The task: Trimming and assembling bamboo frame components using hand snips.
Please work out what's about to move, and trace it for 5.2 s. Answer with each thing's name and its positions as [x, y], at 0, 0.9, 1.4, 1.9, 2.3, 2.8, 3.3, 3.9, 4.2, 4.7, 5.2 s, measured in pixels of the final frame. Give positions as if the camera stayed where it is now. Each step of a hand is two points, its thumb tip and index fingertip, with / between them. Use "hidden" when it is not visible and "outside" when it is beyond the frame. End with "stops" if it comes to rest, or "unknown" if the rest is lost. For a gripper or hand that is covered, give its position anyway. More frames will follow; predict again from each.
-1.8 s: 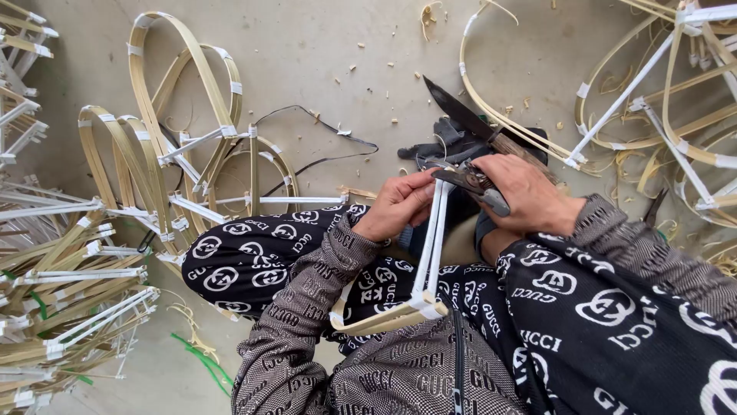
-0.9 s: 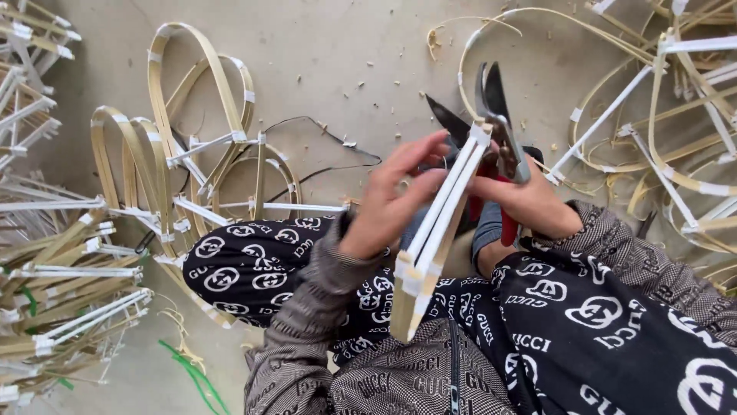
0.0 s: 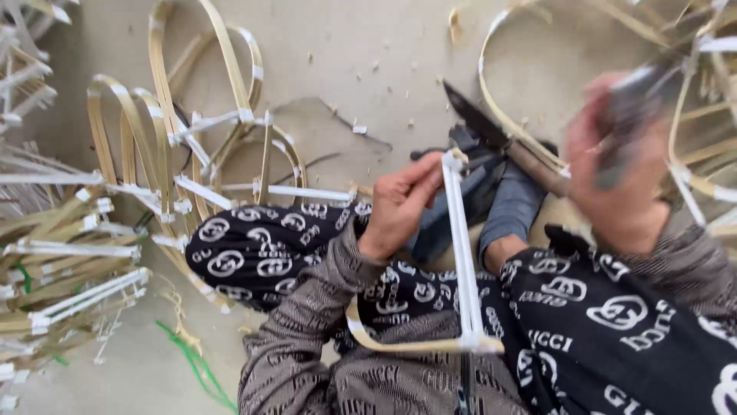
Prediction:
red-handled pruning shears: [628, 115] [490, 194] [481, 173] [458, 189] [470, 188] [472, 186] [507, 163] [553, 144] [562, 121] [556, 122] [549, 130]
U-shaped bamboo frame with white crossbar: [432, 271] [411, 279] [383, 281] [595, 59] hidden hidden hidden hidden hidden hidden hidden
U-shaped bamboo frame with white crossbar: [198, 69] [198, 69] [198, 69] [198, 69] [195, 82] [209, 111] [299, 208] [395, 213] [465, 165] [464, 162] [456, 164]
left hand: [444, 180]/[456, 160] [446, 199]/[459, 177] [422, 196]/[436, 177] [460, 8]/outside [252, 76]/[262, 66] [174, 59]/[174, 50] [359, 119]/[370, 98] [385, 126]/[393, 105] [396, 171]/[374, 100] [395, 190]/[424, 140] [390, 156]/[432, 145]
right hand: [565, 140]/[578, 99] [487, 214]/[480, 168] [477, 181]/[489, 172] [463, 205]/[473, 184] [472, 204]/[483, 183] [470, 203]/[484, 185] [492, 185]/[504, 153] [513, 169]/[521, 130] [515, 142]/[509, 117] [508, 140]/[500, 116] [506, 147]/[499, 121]

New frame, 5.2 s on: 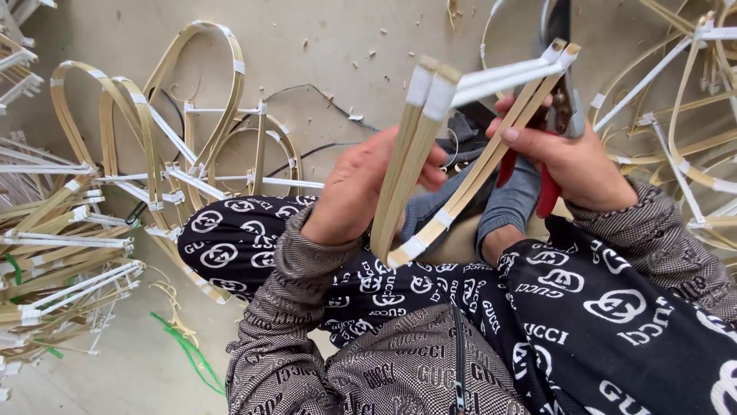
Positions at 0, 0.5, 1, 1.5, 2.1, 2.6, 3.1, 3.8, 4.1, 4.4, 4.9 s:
red-handled pruning shears: [558, 113] [509, 141] [682, 100] [520, 186] [494, 191] [501, 193] [492, 166] stops
wooden-handled knife: [480, 118] [480, 118] [480, 118] [480, 118] [480, 118] [480, 118] [489, 110] [639, 183] [611, 218] [563, 211] [486, 310]
U-shaped bamboo frame with white crossbar: [458, 150] [397, 209] [410, 268] [441, 157] hidden hidden hidden hidden hidden hidden hidden
U-shaped bamboo frame with white crossbar: [198, 95] [198, 95] [198, 95] [198, 95] [198, 95] [176, 104] outside [461, 56] [464, 76] [461, 85] [340, 87]
left hand: [389, 141]/[432, 130] [472, 146]/[477, 116] [436, 162]/[450, 135] [378, 87]/[383, 67] [251, 68]/[240, 79] [226, 71]/[203, 78] [272, 97]/[275, 91] [369, 207]/[301, 142] [435, 168]/[458, 149] [443, 178]/[462, 149] [428, 181]/[460, 153]
right hand: [511, 132]/[504, 104] [475, 181]/[471, 145] [579, 123]/[614, 75] [517, 201]/[521, 175] [499, 211]/[507, 187] [488, 207]/[487, 170] [486, 114]/[479, 88] [519, 99]/[488, 77] [490, 118]/[457, 108] [492, 137]/[465, 100] [476, 206]/[440, 143]

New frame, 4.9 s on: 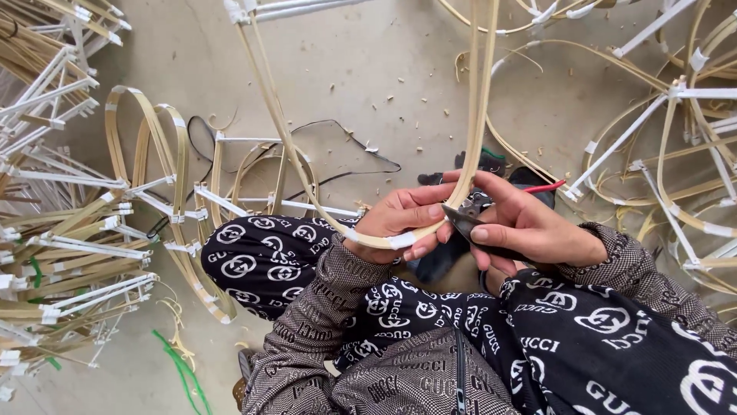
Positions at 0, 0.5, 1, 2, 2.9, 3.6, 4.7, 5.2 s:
wooden-handled knife: [484, 236] [468, 243] [474, 244] [457, 241] [497, 201] [542, 186] [492, 90] [508, 111]
U-shaped bamboo frame with white crossbar: [374, 121] [369, 135] [371, 136] [379, 155] [354, 156] [379, 150] hidden hidden
left hand: [435, 207]/[464, 186] [427, 231]/[458, 215] [427, 229]/[457, 209] [421, 245]/[442, 220] [410, 241]/[433, 217] [438, 230]/[461, 206] unknown
right hand: [477, 231]/[447, 176] [476, 248]/[446, 202] [473, 244]/[443, 195] [466, 248]/[438, 211] [506, 195]/[494, 149] [535, 162]/[540, 113] [473, 104]/[480, 53] [463, 133]/[445, 93]

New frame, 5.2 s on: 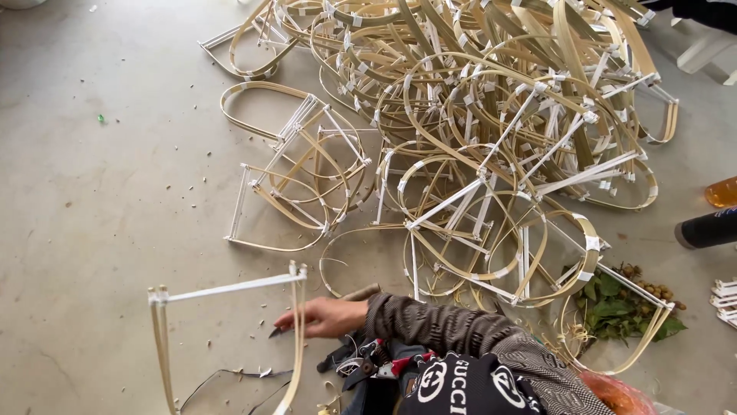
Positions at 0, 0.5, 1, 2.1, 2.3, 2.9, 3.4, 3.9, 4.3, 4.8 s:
red-handled pruning shears: [386, 364] [386, 364] [386, 364] [391, 373] [399, 337] [387, 357] [403, 327] [381, 360] [384, 380] [385, 379]
wooden-handled knife: [328, 309] [314, 322] stops
U-shaped bamboo frame with white crossbar: hidden [290, 351] [307, 351] outside outside outside outside outside outside outside
right hand: [301, 340]/[277, 323] [320, 317]/[320, 321] [323, 320]/[319, 318] [400, 380]/[376, 350] [391, 363]/[368, 336] [351, 368]/[339, 349] [363, 362]/[352, 354] [371, 370]/[337, 339] [381, 385]/[342, 354] [374, 383]/[360, 365]

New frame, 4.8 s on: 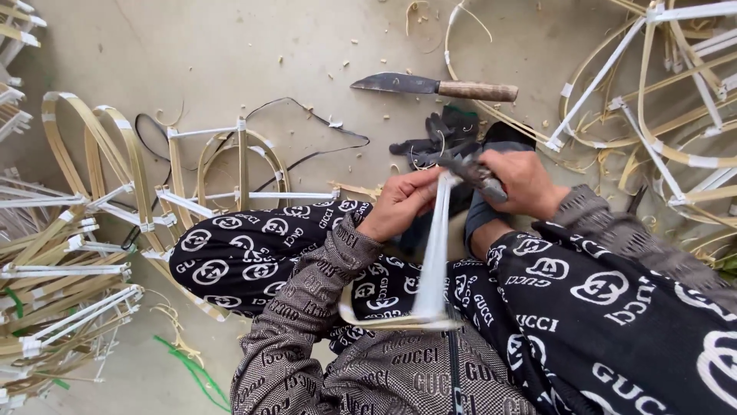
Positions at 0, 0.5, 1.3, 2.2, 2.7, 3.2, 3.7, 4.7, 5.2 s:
red-handled pruning shears: [478, 175] [539, 120] [498, 137] [526, 169] [526, 149] [506, 169] [481, 185] [496, 171] [494, 160]
U-shaped bamboo frame with white crossbar: [405, 271] [424, 169] [375, 230] [408, 279] [396, 269] [395, 269] [397, 266] [391, 256] [466, 84]
left hand: [438, 185]/[454, 169] [336, 134]/[322, 99] [422, 159]/[427, 129] [426, 173]/[437, 155] [420, 173]/[426, 135] [420, 175]/[432, 155] [435, 188]/[449, 165] [391, 159]/[397, 133] [315, 131]/[290, 100]
right hand: [478, 189]/[472, 164] [505, 169]/[487, 135] [466, 176]/[456, 157] [492, 180]/[486, 164] [493, 187]/[486, 168] [493, 186]/[491, 149] [480, 203]/[468, 149] [492, 218]/[492, 147] [543, 70]/[540, 66]

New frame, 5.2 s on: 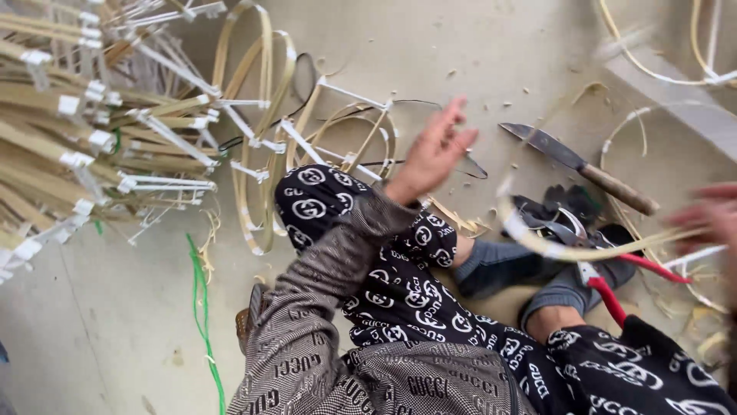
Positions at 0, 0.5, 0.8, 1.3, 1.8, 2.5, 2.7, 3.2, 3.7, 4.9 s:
U-shaped bamboo frame with white crossbar: [263, 90] [257, 67] [311, 41] [539, 119] [612, 224] [496, 254] [488, 261] [536, 293] [529, 295] [581, 215]
U-shaped bamboo frame with white crossbar: [242, 58] [242, 58] [285, 72] [358, 82] stops
left hand: [472, 135]/[464, 99] [279, 67]/[238, 50] [315, 87]/[302, 72] [443, 162]/[455, 157] [584, 162]/[602, 101] [570, 188]/[592, 170] [556, 191]/[574, 181] [581, 213]/[600, 204] [583, 225]/[603, 214] [563, 168]/[584, 146]
right hand: [706, 200]/[698, 196] outside/[732, 189] [719, 194]/[702, 171] [674, 190]/[678, 148] [636, 203]/[603, 211] [577, 274]/[613, 220] [577, 277]/[613, 218] [600, 211]/[631, 191] [610, 217]/[644, 207] [641, 206]/[613, 197]

